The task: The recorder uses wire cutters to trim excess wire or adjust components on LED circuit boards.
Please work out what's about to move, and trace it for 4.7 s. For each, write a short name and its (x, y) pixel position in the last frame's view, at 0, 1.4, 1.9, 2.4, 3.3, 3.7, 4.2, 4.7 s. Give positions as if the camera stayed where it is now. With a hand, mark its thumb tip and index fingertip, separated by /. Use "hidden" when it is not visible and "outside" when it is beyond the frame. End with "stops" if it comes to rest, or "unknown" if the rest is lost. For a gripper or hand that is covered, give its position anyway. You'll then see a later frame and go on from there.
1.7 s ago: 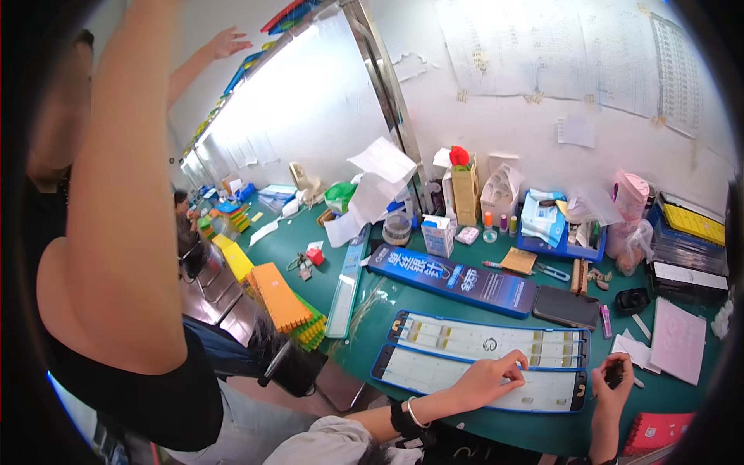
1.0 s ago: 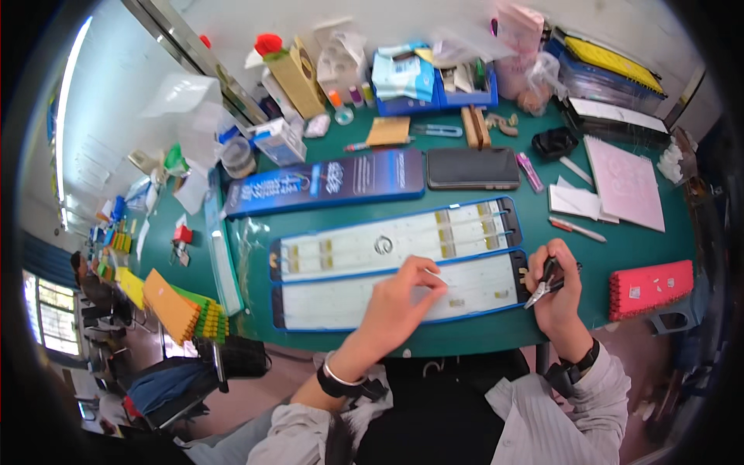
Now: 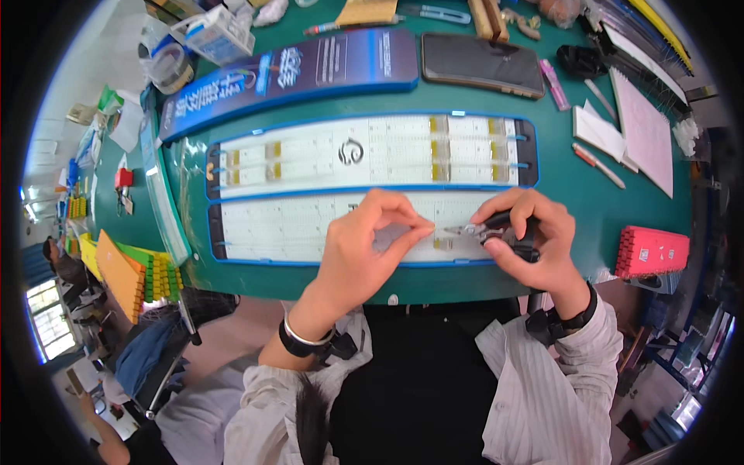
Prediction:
black-handled pliers: (494, 234) (504, 251) (501, 250) (504, 248) (502, 253) (501, 257) (499, 257) (531, 231)
fishing line with yellow-wrapped hooks: (441, 229) (450, 244) (445, 242) (445, 241) (446, 245) (444, 245) (445, 245) (443, 237)
left hand: (420, 230)/(405, 212) (397, 273)/(424, 255) (394, 274)/(414, 255) (392, 273)/(416, 252) (389, 278)/(414, 255) (392, 272)/(413, 258) (392, 270)/(415, 256) (399, 241)/(384, 217)
right hand: (486, 242)/(523, 236) (501, 252)/(528, 255) (499, 252)/(527, 253) (504, 252)/(527, 253) (496, 258)/(525, 257) (494, 266)/(524, 260) (489, 263)/(520, 261) (543, 225)/(561, 223)

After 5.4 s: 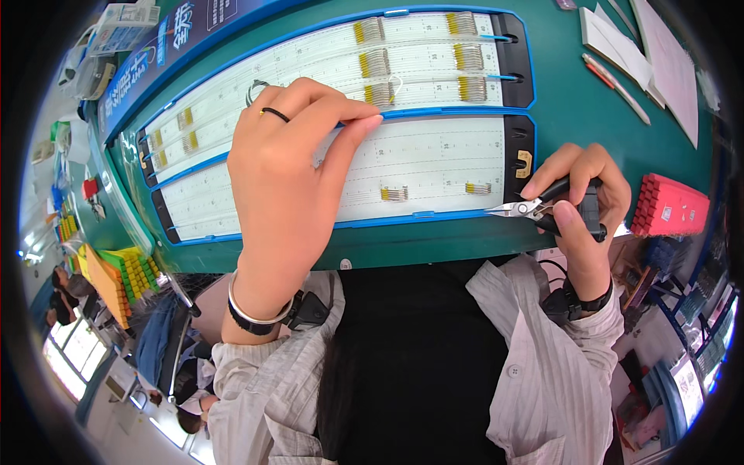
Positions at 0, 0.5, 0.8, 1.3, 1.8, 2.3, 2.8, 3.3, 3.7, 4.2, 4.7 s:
black-handled pliers: (551, 209) (544, 215) (523, 228) (515, 203) (517, 208) (526, 174) (518, 184) (524, 194) stops
open blue fishing rig case: (331, 126) (335, 122) (314, 130) (325, 127) stops
fishing line with yellow-wrapped hooks: (393, 93) (454, 164) (427, 174) (433, 192) (455, 195) (458, 168) (447, 179) (456, 190) stops
left hand: (360, 121)/(354, 114) (392, 149)/(391, 143) (394, 169)/(393, 164) (406, 185)/(398, 182) (425, 201)/(414, 185) (406, 226)/(410, 115) (373, 232)/(414, 184) (377, 225)/(426, 192) (376, 223)/(427, 193) (377, 228)/(413, 190) (382, 229)/(407, 185)
right hand: (554, 203)/(574, 198) (556, 208)/(572, 199) (543, 214)/(557, 202) (520, 213)/(562, 201) (522, 217)/(558, 211) (533, 186)/(565, 181) (521, 195)/(560, 186) (540, 197)/(562, 206) (547, 195)/(564, 204) (539, 192)/(560, 205) (543, 192)/(569, 196)

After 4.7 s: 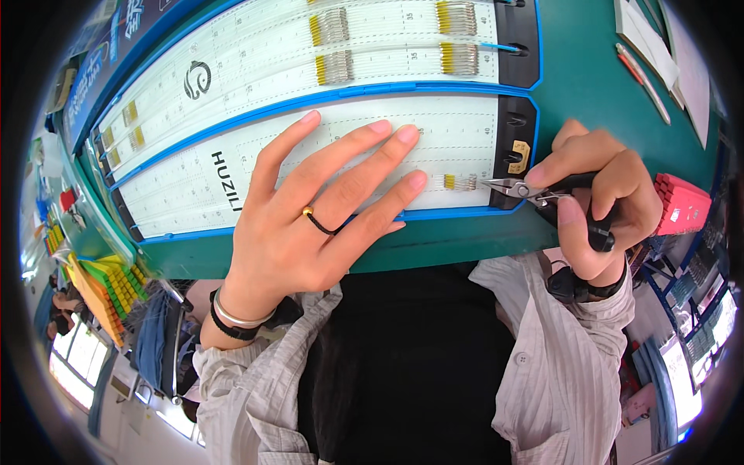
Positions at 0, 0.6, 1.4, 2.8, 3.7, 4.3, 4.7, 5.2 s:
black-handled pliers: (550, 195) (548, 197) (543, 202) (591, 242) (398, 360) (352, 401) (297, 442) outside
left hand: (379, 226)/(408, 179) (388, 223)/(405, 177) (387, 224)/(404, 178) (280, 306)/(286, 206) unknown
right hand: (566, 195)/(596, 206) (559, 201)/(592, 214) (558, 210)/(590, 219) (559, 263)/(577, 262) (310, 316)/(306, 335) unknown

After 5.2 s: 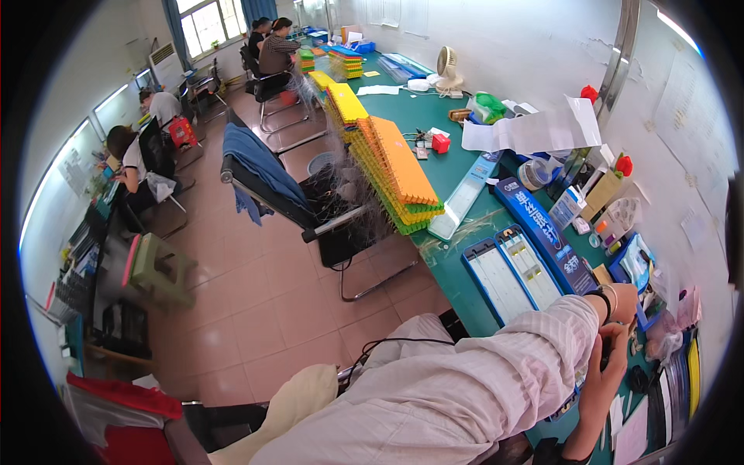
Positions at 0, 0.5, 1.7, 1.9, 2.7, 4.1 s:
black-handled pliers: (606, 349) hidden hidden outside outside hidden
left hand: (617, 313)/(616, 312) (608, 315)/(605, 310) (494, 260)/(472, 272) (492, 261)/(471, 273) (492, 334)/(499, 332) outside
right hand: (597, 339)/(597, 344) (601, 329)/(610, 325) unknown

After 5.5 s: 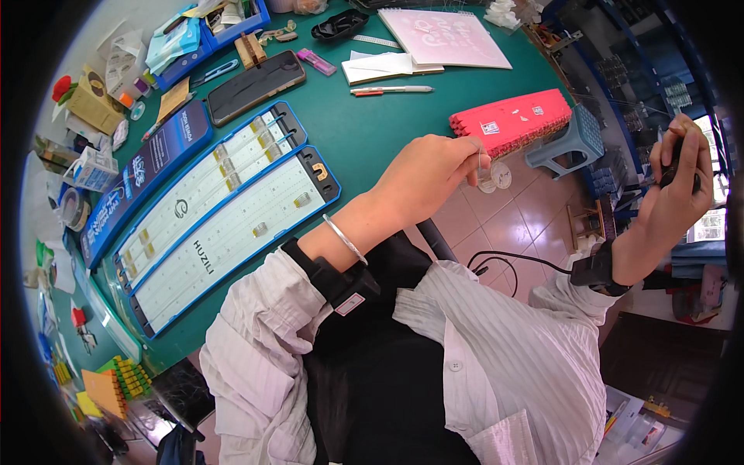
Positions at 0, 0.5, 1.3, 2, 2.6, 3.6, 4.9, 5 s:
black-handled pliers: (677, 166) (699, 185) (677, 186) (688, 203) (536, 98) (236, 252) stops
fishing line with yellow-wrapped hooks: (570, 157) (574, 172) (581, 162) (568, 154) hidden (232, 277) (233, 280) (233, 283)
left hand: (474, 162)/(478, 162) (468, 163)/(465, 168) (471, 137)/(493, 169) (463, 156)/(461, 119) (222, 290)/(238, 321) (151, 334)/(146, 334) (153, 330)/(143, 328) (154, 323)/(143, 320)
right hand: (692, 136)/(677, 119) (716, 155)/(710, 141) (694, 165)/(685, 152) (711, 182)/(702, 159) (511, 57)/(495, 62) (222, 267)/(227, 275) stops

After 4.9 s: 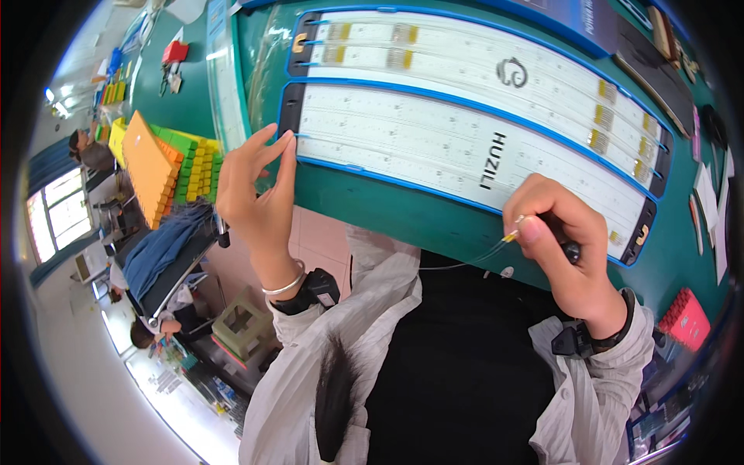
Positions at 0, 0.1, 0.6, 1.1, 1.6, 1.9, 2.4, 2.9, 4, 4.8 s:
black-handled pliers: (566, 248) (562, 243) (639, 241) (650, 247) (619, 224) (623, 226) (619, 237) stops
fishing line with yellow-wrapped hooks: (510, 236) (504, 237) (591, 190) (566, 196) (577, 195) (570, 196) (569, 213) stops
left hand: (286, 143)/(273, 133) (298, 139)/(287, 128) (536, 171)/(556, 126) (543, 182)/(545, 147) (548, 187)/(536, 146) (535, 204)/(556, 169) (492, 235)/(541, 213) (494, 221)/(541, 216) (506, 231)/(529, 206) unknown
right hand: (522, 222)/(516, 232) (521, 219)/(518, 226) (620, 199)/(627, 199) (643, 269)/(672, 224) (588, 264)/(637, 229) (604, 253)/(640, 239) (624, 237)/(641, 250) (625, 238)/(641, 252) (618, 242)/(637, 254) (614, 244)/(637, 255)

